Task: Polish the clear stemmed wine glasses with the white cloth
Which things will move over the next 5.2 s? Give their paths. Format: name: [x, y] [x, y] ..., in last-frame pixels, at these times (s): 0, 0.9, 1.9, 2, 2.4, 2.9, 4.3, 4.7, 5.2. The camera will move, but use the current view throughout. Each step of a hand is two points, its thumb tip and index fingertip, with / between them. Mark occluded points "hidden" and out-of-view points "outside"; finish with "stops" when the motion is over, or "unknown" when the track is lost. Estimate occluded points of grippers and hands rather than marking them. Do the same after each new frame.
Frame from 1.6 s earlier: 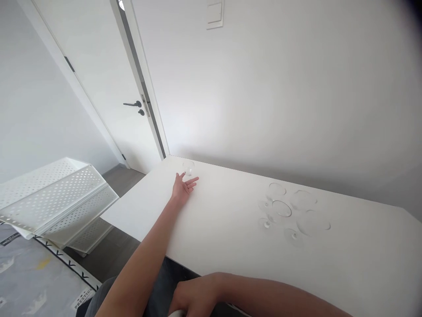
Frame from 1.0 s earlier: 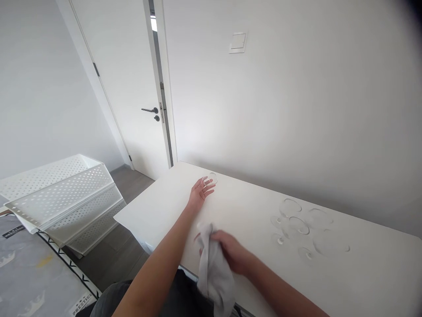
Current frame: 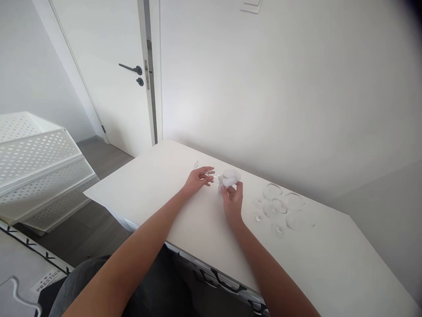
white cloth: [229, 180] hidden [229, 185] [224, 183] [222, 185] [246, 187] [230, 191] [229, 192] [231, 188]
clear stemmed wine glass: [210, 175] [217, 180] [218, 182] [218, 180] [217, 182] [229, 184] stops
left hand: [215, 177]/[215, 170] [218, 183]/[218, 175] [216, 179]/[216, 174] [217, 182]/[217, 176] [218, 181]/[218, 178] [222, 188]/[220, 178] [219, 190]/[209, 195] [220, 195]/[208, 198] [221, 195]/[210, 200]

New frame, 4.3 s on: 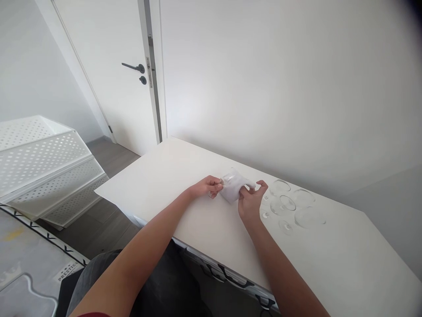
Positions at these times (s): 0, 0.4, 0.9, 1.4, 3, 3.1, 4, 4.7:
white cloth: [236, 188] [235, 189] [236, 185] [233, 190] [223, 194] [225, 192] [222, 194] [232, 193]
clear stemmed wine glass: [230, 181] [231, 185] [232, 183] [232, 180] [232, 180] [234, 181] [218, 174] [221, 174]
right hand: [241, 187]/[257, 184] [242, 186]/[256, 185] [240, 185]/[244, 184] [239, 186]/[237, 177] [226, 187]/[227, 180] [232, 182]/[230, 179] [225, 184]/[220, 186] [236, 179]/[228, 189]

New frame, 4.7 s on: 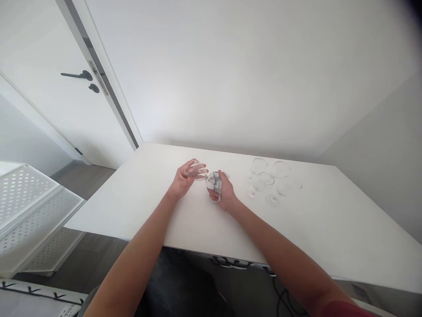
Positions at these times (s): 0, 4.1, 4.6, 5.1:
white cloth: [215, 185] hidden hidden [218, 306]
clear stemmed wine glass: [263, 182] [263, 182] [261, 182] [206, 172]
clear stemmed wine glass: [286, 188] [286, 188] [288, 204] [227, 183]
left hand: [191, 179]/[197, 164] [282, 224]/[263, 191] [279, 217]/[261, 194] [228, 197]/[215, 183]

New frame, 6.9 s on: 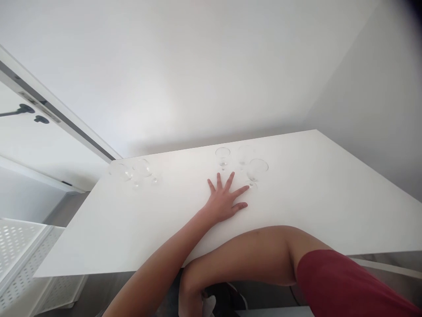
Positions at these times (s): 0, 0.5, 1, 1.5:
clear stemmed wine glass: [223, 158] [228, 153] [218, 158] [124, 199]
clear stemmed wine glass: [256, 172] [258, 169] [248, 175] [157, 200]
clear stemmed wine glass: [245, 156] [245, 157] [234, 163] [140, 195]
left hand: [249, 205]/[248, 186] [254, 185]/[247, 170] [243, 189]/[238, 175] [166, 214]/[162, 201]

